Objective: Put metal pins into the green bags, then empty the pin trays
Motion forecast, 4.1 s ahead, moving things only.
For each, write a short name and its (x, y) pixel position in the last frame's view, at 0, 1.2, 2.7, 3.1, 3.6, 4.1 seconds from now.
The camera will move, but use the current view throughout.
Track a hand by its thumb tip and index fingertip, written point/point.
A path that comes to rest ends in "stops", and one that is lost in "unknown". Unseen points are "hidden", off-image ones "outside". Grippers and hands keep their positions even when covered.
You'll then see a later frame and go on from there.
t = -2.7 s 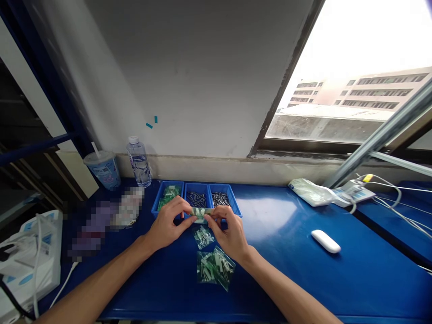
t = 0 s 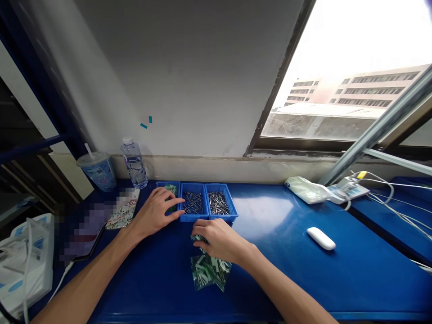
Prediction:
small green plastic bag: (219, 271) (219, 271) (190, 215) (195, 218) (197, 216) (196, 207)
left hand: (184, 211)/(185, 201) (187, 216)/(187, 207) (186, 209)/(186, 211) (182, 220)/(195, 216) (188, 215)/(189, 215) (182, 209)/(191, 209)

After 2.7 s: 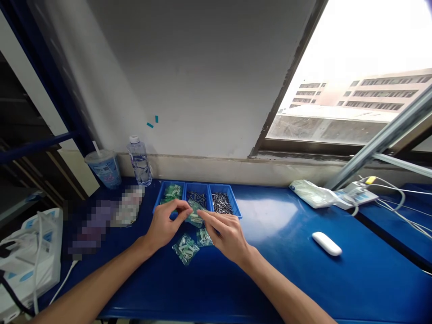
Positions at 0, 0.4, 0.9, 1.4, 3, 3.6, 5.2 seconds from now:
small green plastic bag: (195, 214) (200, 218) (202, 216) (201, 207) (174, 193) stops
left hand: (191, 208)/(190, 211) (187, 219)/(200, 216) (193, 214)/(193, 215) (187, 209)/(196, 209) (145, 192)/(138, 187) (145, 186)/(135, 191) (143, 184)/(137, 183)
right hand: (209, 219)/(195, 212) (214, 214)/(200, 209) (206, 216)/(204, 220) (210, 212)/(211, 214) (198, 222)/(207, 237) (196, 224)/(206, 238) (195, 225)/(205, 238)

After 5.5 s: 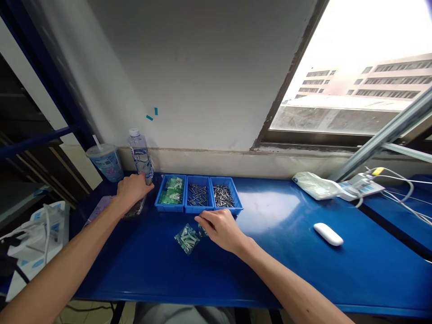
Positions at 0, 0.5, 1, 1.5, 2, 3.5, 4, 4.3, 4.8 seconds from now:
small green plastic bag: (187, 238) (187, 238) (185, 238) (203, 202) (199, 207) (173, 188) stops
small green plastic bag: (202, 230) (202, 230) (202, 230) (202, 230) (202, 230) (203, 231) (204, 236) (201, 228) (206, 208)
left hand: (154, 184)/(143, 181) (153, 183)/(141, 180) (180, 174)/(173, 180) (186, 197)/(194, 194) (195, 208)/(197, 205) (176, 187)/(174, 186) (177, 192)/(170, 200) (182, 191)/(186, 189) (198, 210)/(203, 207)
right hand: (196, 217)/(205, 230) (188, 262)/(187, 232) (193, 245)/(193, 245) (210, 199)/(213, 211) (206, 213)/(204, 210) (196, 240)/(196, 227) (201, 240)/(199, 236) (205, 236)/(198, 235) (210, 202)/(210, 202)

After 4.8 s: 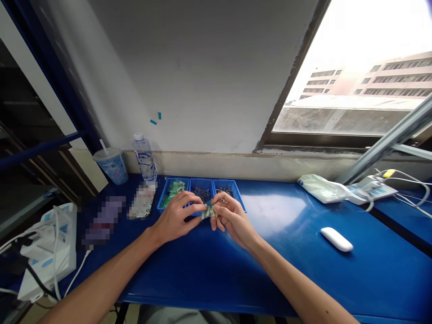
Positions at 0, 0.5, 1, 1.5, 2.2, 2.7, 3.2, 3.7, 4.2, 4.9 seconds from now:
small green plastic bag: (209, 211) (204, 206) (205, 210) (205, 202) (183, 187) (174, 184) stops
blue plastic tray: (201, 192) (201, 192) (201, 192) (201, 192) (201, 192) (201, 192) (201, 192) (203, 206) (200, 265) (199, 244)
blue plastic tray: (228, 193) (228, 193) (228, 193) (228, 193) (228, 193) (228, 193) (228, 193) (232, 204) (244, 264) (237, 245)
left hand: (201, 212)/(207, 210) (197, 208)/(201, 208) (197, 207)/(205, 204) (194, 204)/(200, 205) (180, 184)/(181, 185) (182, 190)/(187, 184) (182, 192)/(185, 183) (196, 208)/(197, 186) (197, 304)/(190, 224) (188, 292)/(192, 220)
right hand: (213, 205)/(213, 204) (206, 207)/(210, 211) (212, 204)/(210, 204) (209, 205)/(217, 208) (203, 212)/(208, 227) (194, 233)/(204, 245) (203, 214)/(206, 209) (211, 217)/(210, 218) (213, 282)/(212, 289) (252, 292)/(240, 216)

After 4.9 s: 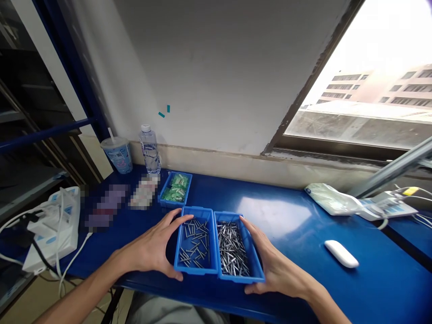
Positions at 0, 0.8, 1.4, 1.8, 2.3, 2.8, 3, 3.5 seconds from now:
blue plastic tray: (196, 241) (189, 222) (187, 223) (194, 222) (196, 223) stops
blue plastic tray: (236, 247) (227, 235) (230, 231) (232, 227) (230, 227) (232, 224) stops
left hand: (180, 285)/(191, 216) (171, 256)/(186, 202) (178, 253)/(187, 198) (194, 253)/(203, 201) (197, 262)/(207, 200) unknown
right hand: (245, 294)/(240, 217) (233, 273)/(230, 211) (244, 263)/(241, 204) (240, 260)/(233, 193) (229, 270)/(229, 192) (225, 259)/(227, 195) stops

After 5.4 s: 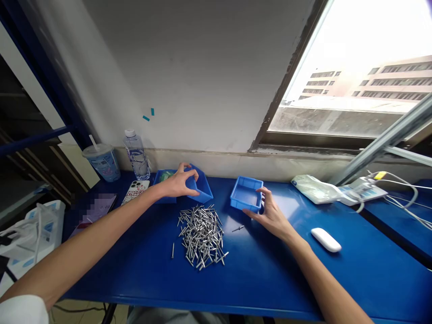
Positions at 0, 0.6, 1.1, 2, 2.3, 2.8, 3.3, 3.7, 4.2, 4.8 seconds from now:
blue plastic tray: (198, 184) (192, 183) (191, 186) stops
blue plastic tray: (246, 195) (221, 184) (214, 186) stops
left hand: (200, 195)/(196, 183) (185, 194)/(184, 194) (183, 196)/(185, 198) (190, 275)/(201, 226) (193, 259)/(204, 213) (196, 277)/(206, 224) (201, 258)/(208, 220) (181, 248)/(187, 226) (180, 242)/(185, 233) (197, 209)/(198, 210)
right hand: (244, 207)/(252, 190) (222, 197)/(224, 191) (217, 201)/(217, 194) (222, 264)/(226, 216) (207, 259)/(215, 217) (209, 257)/(217, 214) (211, 252)/(218, 214) (230, 249)/(228, 243) (232, 240)/(229, 250) (205, 204)/(202, 209)

